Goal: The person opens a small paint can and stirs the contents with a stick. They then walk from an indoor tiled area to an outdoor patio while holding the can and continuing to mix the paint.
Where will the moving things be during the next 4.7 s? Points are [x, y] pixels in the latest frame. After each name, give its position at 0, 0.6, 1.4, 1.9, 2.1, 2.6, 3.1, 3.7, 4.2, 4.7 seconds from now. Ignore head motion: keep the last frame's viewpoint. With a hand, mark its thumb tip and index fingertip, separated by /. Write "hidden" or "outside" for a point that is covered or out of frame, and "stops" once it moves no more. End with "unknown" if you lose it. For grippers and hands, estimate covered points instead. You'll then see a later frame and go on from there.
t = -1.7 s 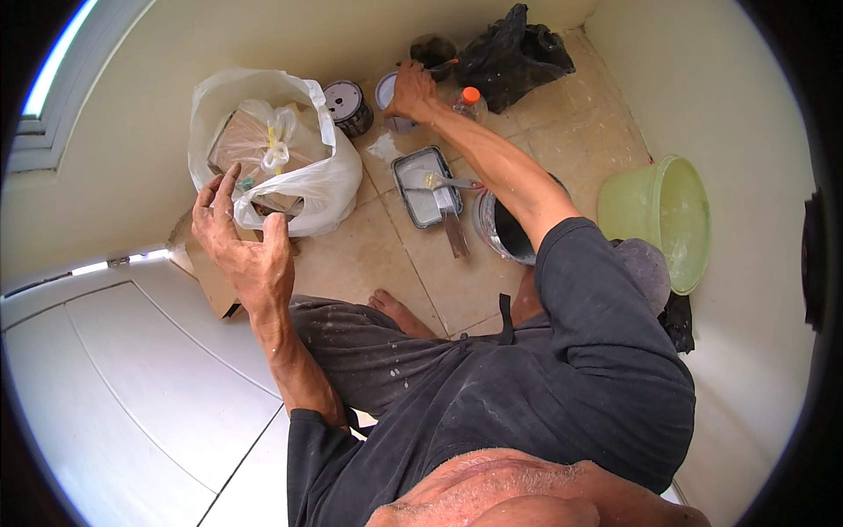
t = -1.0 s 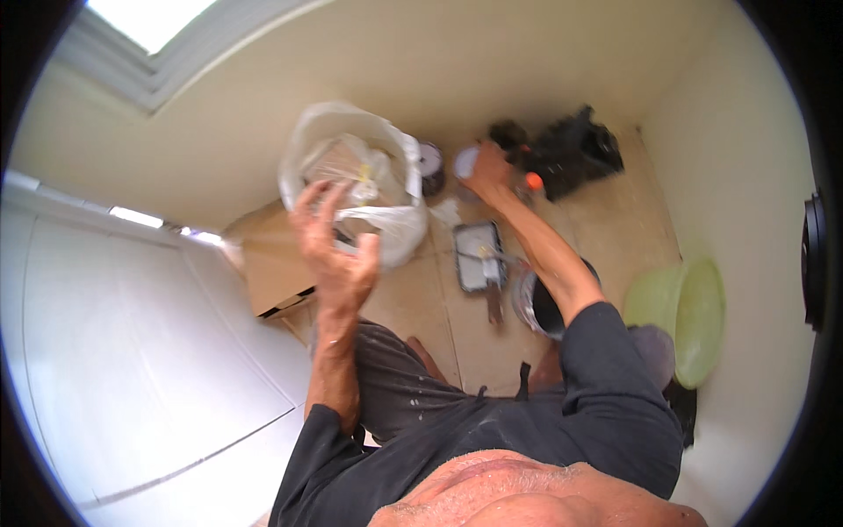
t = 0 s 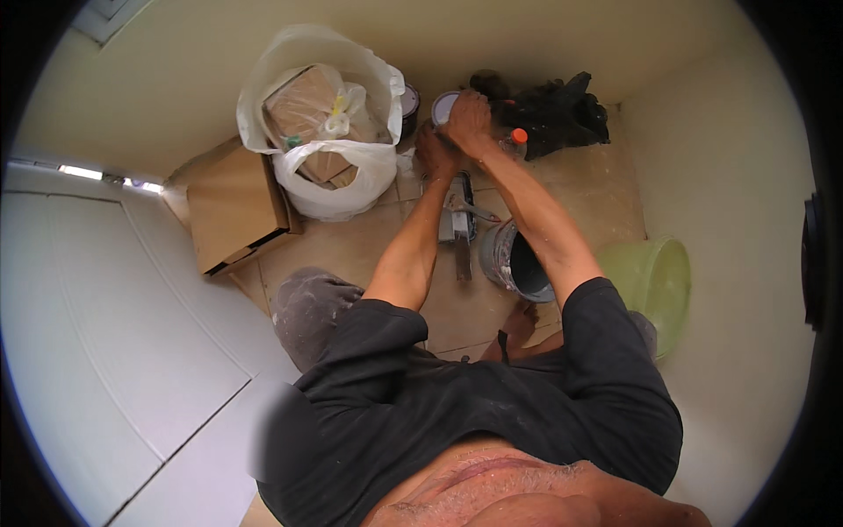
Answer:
round paint can lid: [450, 109] [445, 105] [482, 144] [456, 189] [456, 192] [519, 202] [528, 204] [524, 197] stops
left hand: [462, 138]/[433, 121] [454, 133]/[429, 115] [440, 149]/[413, 118] [418, 137]/[417, 122] [417, 140]/[417, 126] [429, 140]/[422, 125] [449, 145]/[422, 119] [462, 147]/[425, 116] [466, 146]/[429, 119] [468, 145]/[424, 115]
right hand: [440, 123]/[465, 98] [449, 115]/[454, 90] [479, 156]/[487, 144] [456, 172]/[454, 188] [457, 173]/[452, 191] [503, 207]/[509, 206] [509, 204]/[518, 201] [494, 110]/[507, 99] [464, 89]/[471, 83] [509, 65]/[511, 61]

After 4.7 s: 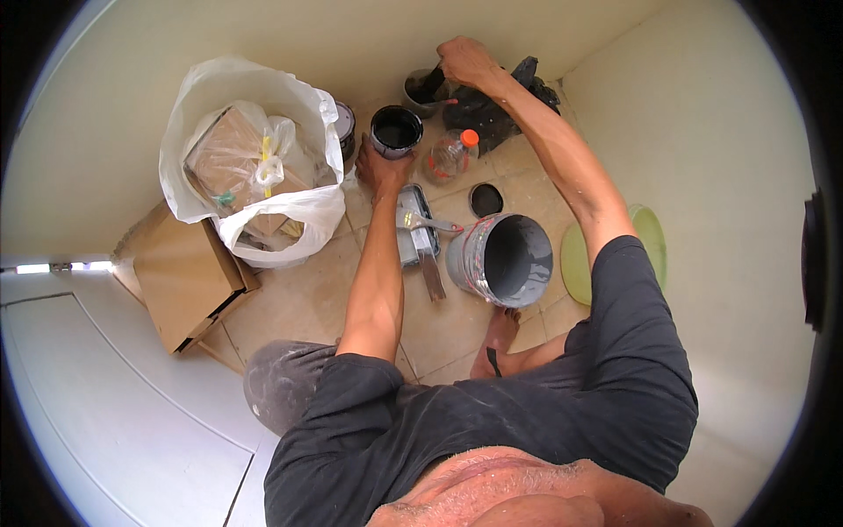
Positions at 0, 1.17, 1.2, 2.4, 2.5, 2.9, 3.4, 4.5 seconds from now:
black-stained wooden paintbrush: [433, 80] [418, 120] [414, 121] [406, 124] stops
right hand: [447, 62]/[449, 58] [436, 101]/[433, 95] [428, 108]/[426, 102] [405, 106]/[399, 100] [408, 110]/[403, 103] [403, 111]/[395, 102] [402, 112]/[400, 109] [406, 117]/[405, 111]

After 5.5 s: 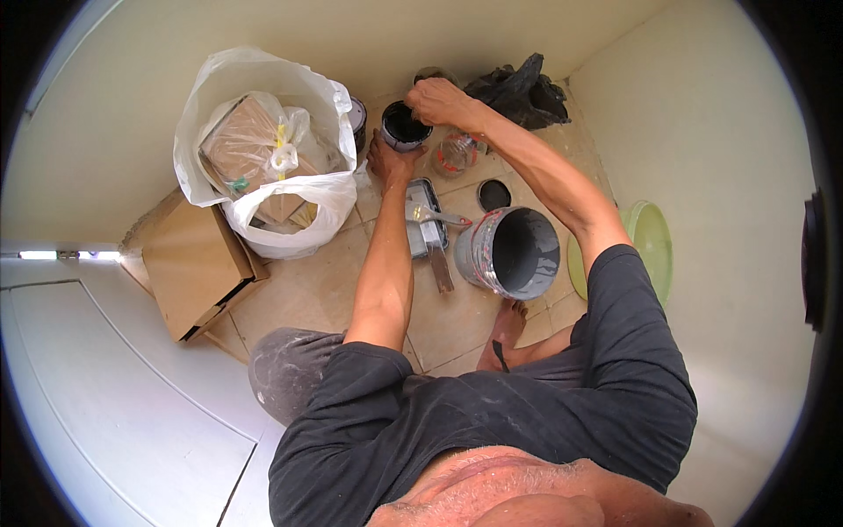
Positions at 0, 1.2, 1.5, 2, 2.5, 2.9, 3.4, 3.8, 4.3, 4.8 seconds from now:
black-stained wooden paintbrush: [414, 113] [415, 118] [417, 117] [413, 116] [421, 105] [431, 91] [432, 84] [431, 84] [402, 118] [413, 116]
right hand: [420, 109]/[417, 104] [424, 112]/[422, 108] [419, 103]/[417, 97] [413, 104]/[411, 97] [430, 94]/[430, 89] [447, 74]/[443, 71] [456, 66]/[452, 62] [452, 64]/[446, 60] [412, 110]/[413, 106] [421, 113]/[422, 108]

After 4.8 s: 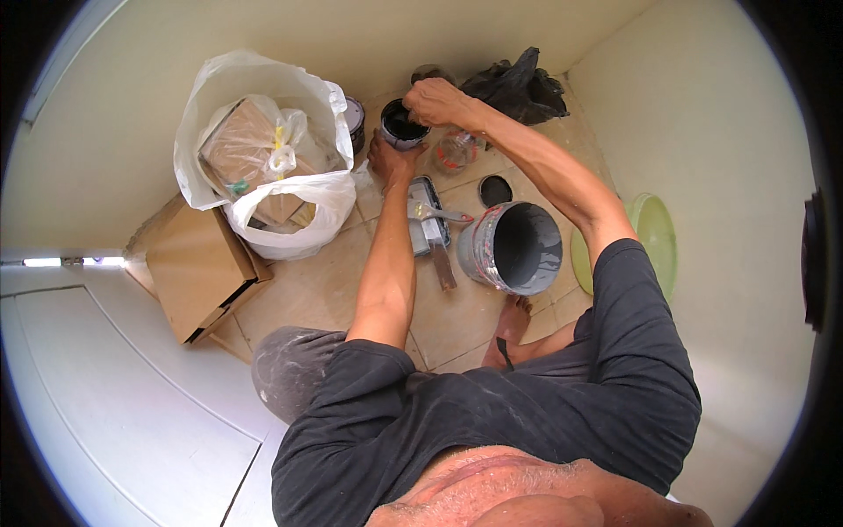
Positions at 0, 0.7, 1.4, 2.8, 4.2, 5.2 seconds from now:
black-stained wooden paintbrush: [410, 115] [400, 115] [402, 110] [410, 98] [423, 95] [440, 96]
right hand: [418, 111]/[419, 106] [409, 109]/[410, 105] [406, 101]/[405, 97] [414, 87]/[410, 76] [439, 99]/[441, 90] [458, 80]/[464, 73]

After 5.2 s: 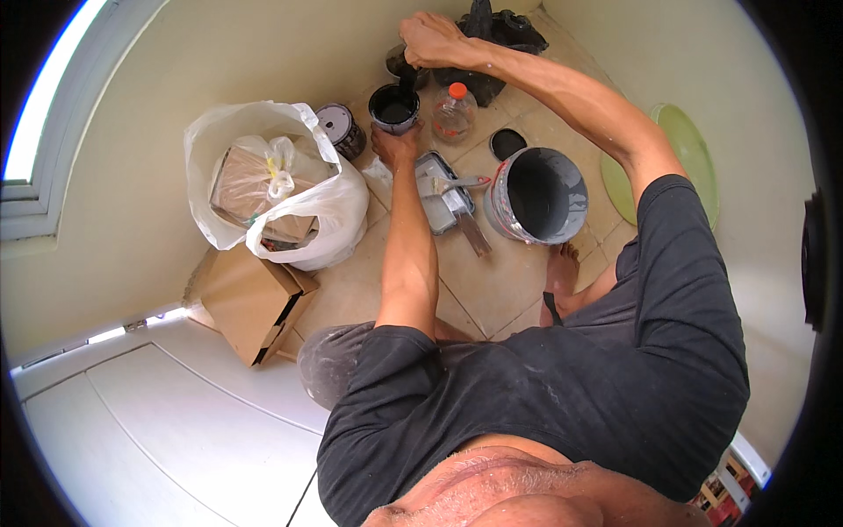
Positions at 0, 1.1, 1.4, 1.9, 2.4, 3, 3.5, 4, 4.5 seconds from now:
black-stained wooden paintbrush: [410, 74] [402, 73] [408, 65] [394, 84] [409, 68] [398, 72] [409, 71] [398, 75] [402, 68]
right hand: [419, 52]/[423, 43] [409, 52]/[405, 43] [418, 40]/[420, 35] [403, 69]/[398, 62] [418, 39]/[431, 39] [402, 51]/[409, 44] [410, 40]/[423, 41] [406, 64]/[401, 52] [415, 54]/[415, 43]

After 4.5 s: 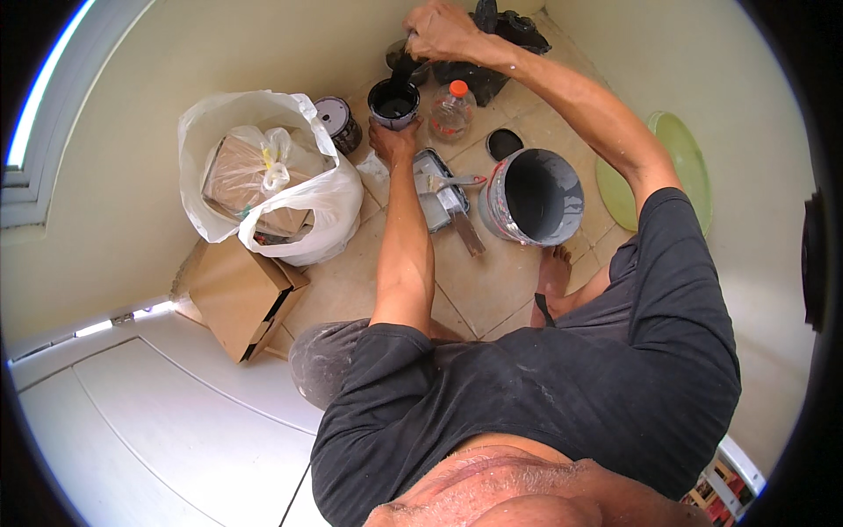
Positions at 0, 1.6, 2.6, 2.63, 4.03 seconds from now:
black-stained wooden paintbrush: [406, 63] [422, 48] [426, 35] [426, 35] [405, 53]
left hand: [421, 121]/[369, 117] [426, 124]/[380, 105] [397, 141]/[354, 128] [401, 139]/[354, 126] [422, 121]/[376, 108]
right hand: [420, 49]/[421, 39] [420, 26]/[419, 23] [481, 39]/[477, 33] [475, 42]/[469, 35] [424, 41]/[427, 37]

